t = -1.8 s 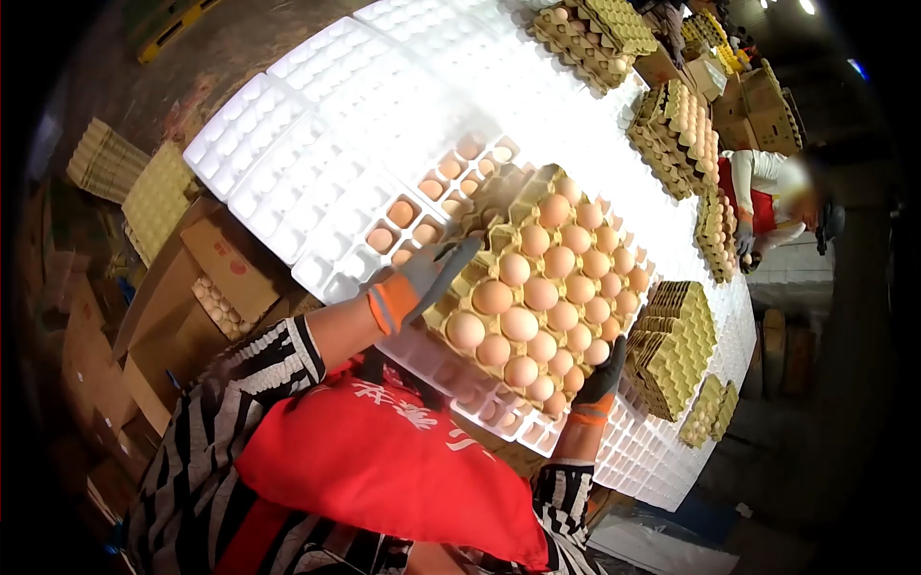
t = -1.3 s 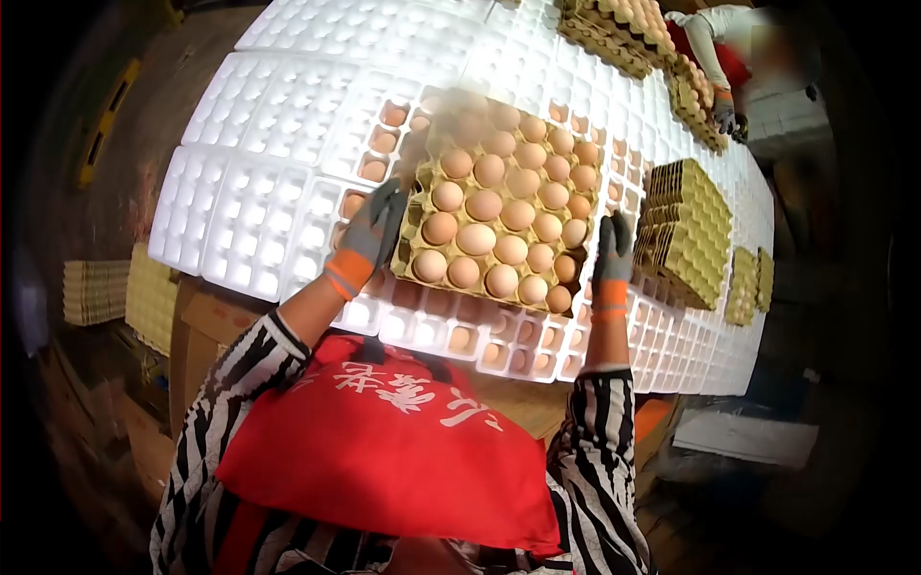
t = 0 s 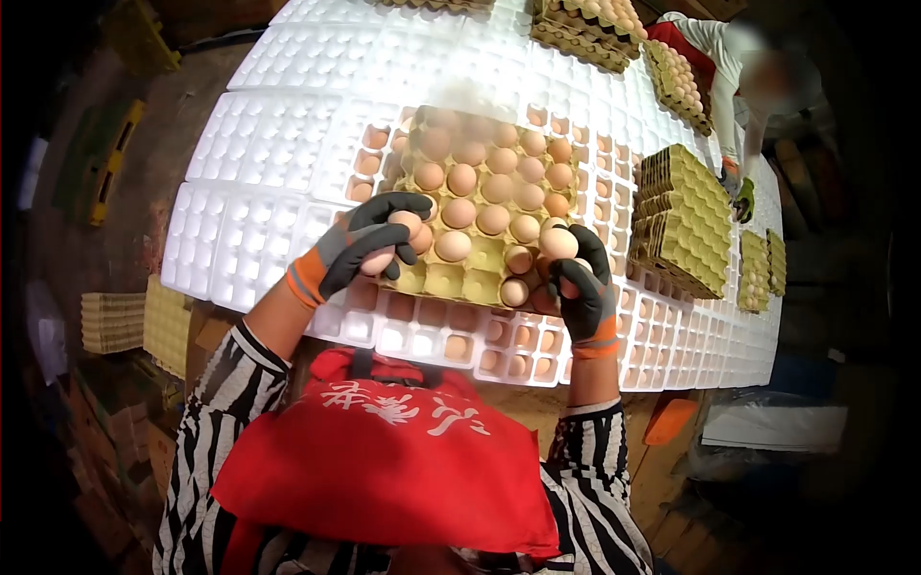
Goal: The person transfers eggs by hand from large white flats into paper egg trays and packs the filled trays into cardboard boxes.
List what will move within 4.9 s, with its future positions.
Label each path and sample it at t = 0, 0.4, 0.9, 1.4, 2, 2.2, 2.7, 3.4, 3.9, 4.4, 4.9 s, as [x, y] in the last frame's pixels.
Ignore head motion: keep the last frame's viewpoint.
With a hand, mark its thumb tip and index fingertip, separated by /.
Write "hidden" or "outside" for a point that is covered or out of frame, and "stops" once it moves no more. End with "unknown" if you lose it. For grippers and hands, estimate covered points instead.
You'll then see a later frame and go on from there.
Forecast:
handful of brown eggs: [394, 241] [488, 273] [445, 264] [327, 279] [311, 319] [312, 315] [310, 314] hidden hidden hidden hidden
handful of brown eggs: [558, 256] [540, 283] [511, 230] [493, 250] [368, 347] [357, 327] [372, 327] hidden hidden hidden hidden
handful of brown eggs: hidden hidden hidden hidden hidden hidden hidden hidden [522, 222] [511, 176] [352, 167]
handful of brown eggs: hidden hidden hidden hidden hidden hidden hidden [550, 303] [565, 272] [563, 236] [505, 325]
left hand: [412, 233]/[428, 211] [503, 281]/[505, 256] [450, 260]/[469, 241] [316, 257]/[347, 265] [316, 337]/[315, 309] [316, 334]/[314, 305] [277, 306]/[282, 286] [516, 313]/[533, 286] [529, 242]/[537, 225] [549, 176]/[550, 166] [385, 184]/[381, 143]
right hand: [562, 261]/[559, 232] [519, 288]/[543, 223] [505, 234]/[511, 214] [476, 260]/[479, 219] [363, 356]/[371, 323] [352, 341]/[359, 316] [419, 345]/[415, 321] [559, 311]/[564, 284] [569, 281]/[571, 252] [560, 250]/[573, 218] [482, 344]/[504, 291]

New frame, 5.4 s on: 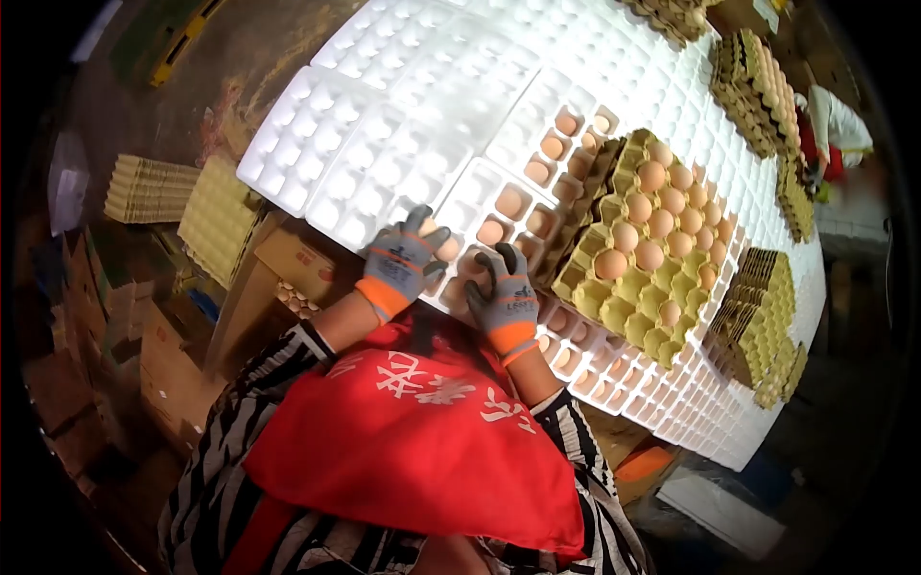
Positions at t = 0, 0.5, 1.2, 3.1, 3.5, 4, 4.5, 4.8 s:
handful of brown eggs: [439, 240] [394, 208] [419, 199] hidden hidden hidden hidden hidden
handful of brown eggs: hidden hidden hidden hidden [450, 168] [379, 179] [337, 185] [348, 181]
handful of brown eggs: hidden hidden hidden [754, 262] [618, 268] [437, 147] hidden hidden
left hand: [434, 264]/[439, 231] [397, 193]/[397, 159] [415, 243]/[407, 234] [696, 223]/[701, 216] [473, 185]/[457, 153] [387, 206]/[388, 180] [347, 188]/[345, 166] [295, 153]/[272, 129]
right hand: [476, 281]/[480, 249] [467, 180]/[472, 149] [542, 351]/[561, 323] [750, 270]/[754, 256] [602, 284]/[631, 237] [431, 150]/[439, 130] [497, 119]/[507, 98] [491, 137]/[498, 114]

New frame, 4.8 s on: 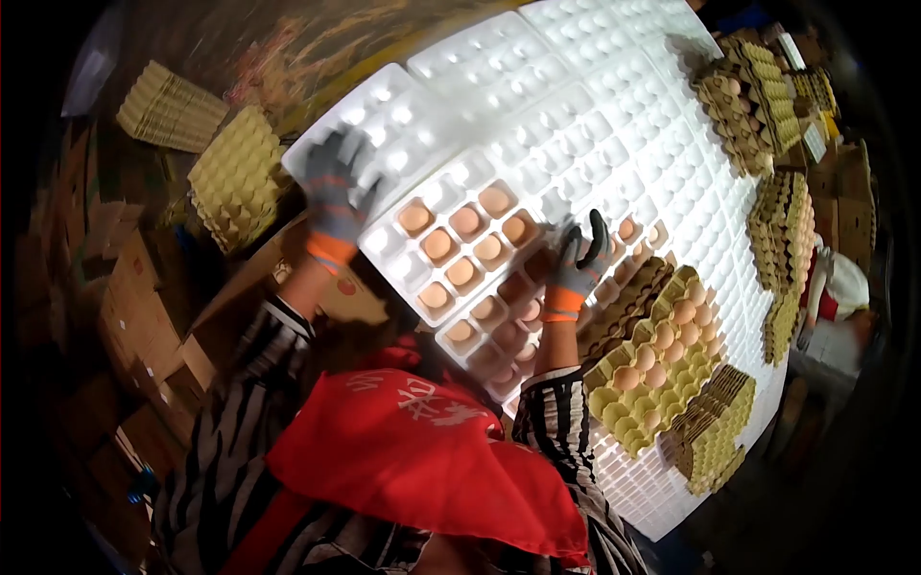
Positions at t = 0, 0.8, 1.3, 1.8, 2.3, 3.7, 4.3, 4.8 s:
handful of brown eggs: hidden [646, 381] [664, 376] [662, 348] [677, 309] [552, 158] hidden hidden
handful of brown eggs: hidden [661, 381] [679, 362] [695, 342] [705, 368] hidden hidden hidden
left hand: [372, 173]/[358, 137] [616, 388]/[648, 372] [649, 384]/[673, 372] [640, 366]/[655, 362] [663, 331]/[669, 314] [550, 150]/[564, 138] [677, 329]/[695, 311] [689, 307]/[708, 295]
right hand: [570, 233]/[585, 213] [655, 392]/[680, 373] [681, 369]/[692, 354] [686, 354]/[705, 334] [697, 374]/[716, 363] [639, 234]/[654, 213] [715, 367]/[728, 352] [727, 360]/[736, 338]

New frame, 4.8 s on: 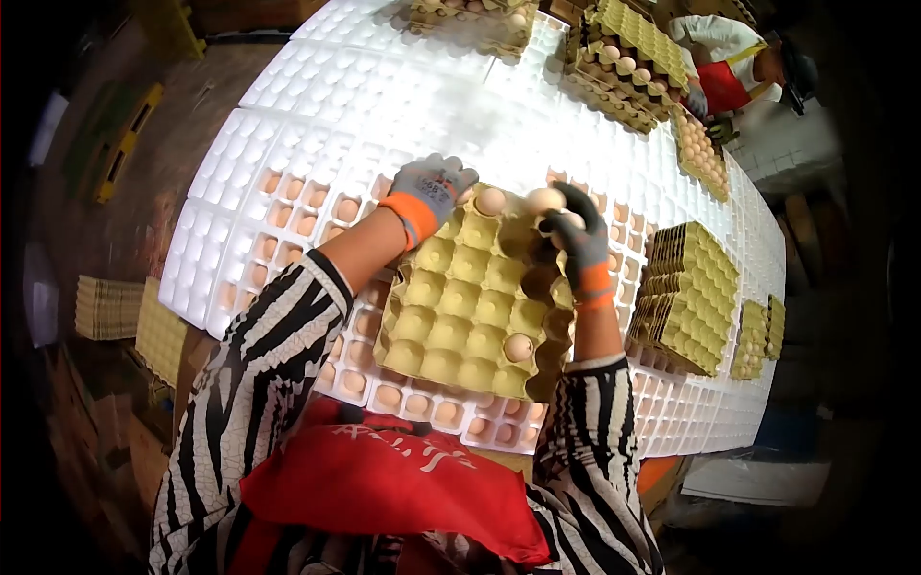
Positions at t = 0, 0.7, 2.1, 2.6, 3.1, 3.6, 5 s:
pale egg with dark mark: [518, 348] [518, 348] [518, 348] [518, 348] [662, 377] [711, 374] [705, 413]
handful of brown eggs: [460, 191] [202, 312] hidden hidden hidden hidden hidden
handful of brown eggs: [553, 207] [326, 277] hidden hidden hidden hidden hidden
left hand: [454, 205]/[470, 178] [212, 315]/[198, 293] [224, 319]/[202, 293] [322, 340]/[320, 307] [383, 308]/[366, 275] [366, 305]/[351, 276] [469, 389]/[448, 351]
right hand: [551, 220]/[550, 190] [330, 287]/[322, 245] [243, 258]/[241, 229] [518, 399]/[541, 361] [659, 394]/[670, 378] [713, 372]/[716, 370] [706, 409]/[709, 402]

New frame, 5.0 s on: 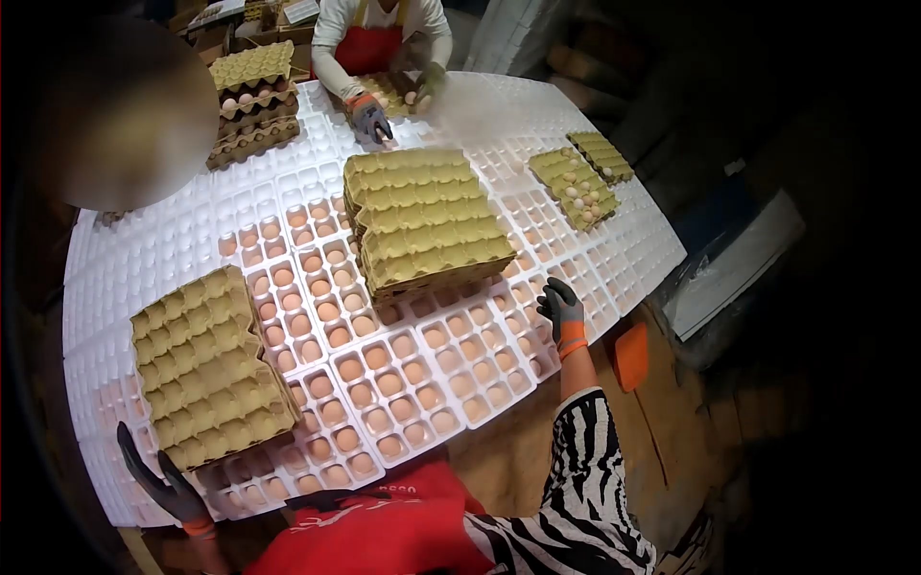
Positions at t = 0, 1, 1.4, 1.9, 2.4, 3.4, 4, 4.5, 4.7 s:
stack of empty paper trays: [424, 223] [424, 223] [424, 223] [424, 223] [401, 231] [376, 222] [156, 545] hidden hidden
paper tray with a few eggs: [574, 188] [574, 188] [573, 191] [563, 188] [518, 188] [510, 194] stops
pale egg with dark mark: [554, 292] [542, 151] hidden hidden hidden hidden hidden hidden hidden
left hand: [160, 450]/[128, 429] [469, 341]/[456, 313] [470, 340]/[457, 312] [466, 335]/[449, 315] [313, 265]/[323, 263] [314, 329]/[309, 311] outside unknown
right hand: [546, 288]/[547, 279] [537, 155]/[541, 146] [603, 188]/[618, 184] [596, 204]/[586, 207] [547, 210]/[534, 211] [480, 247]/[470, 224] [216, 545]/[184, 511] unknown

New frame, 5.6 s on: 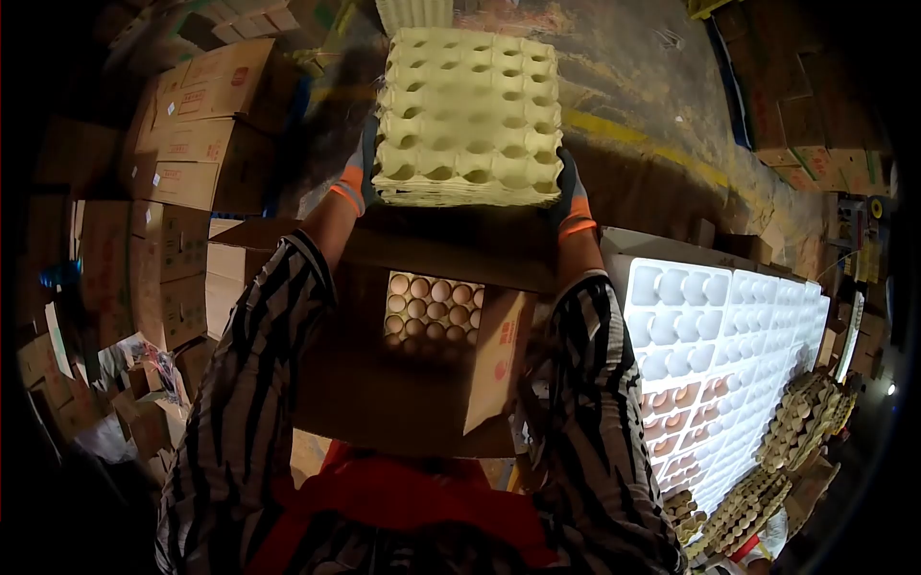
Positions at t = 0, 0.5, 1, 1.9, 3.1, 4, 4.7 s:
yellow paper egg tray: [688, 520] [688, 520] [688, 520] [639, 554] outside stops
handful of brown eggs: hidden hidden hidden hidden [623, 550] [647, 570] [701, 487]
handful of brown eggs: hidden hidden hidden hidden outside outside [665, 571]
right hand: [554, 155]/[543, 149] [548, 158]/[534, 155] [480, 302]/[497, 267] outside outside/[620, 574] outside outside/[671, 565]

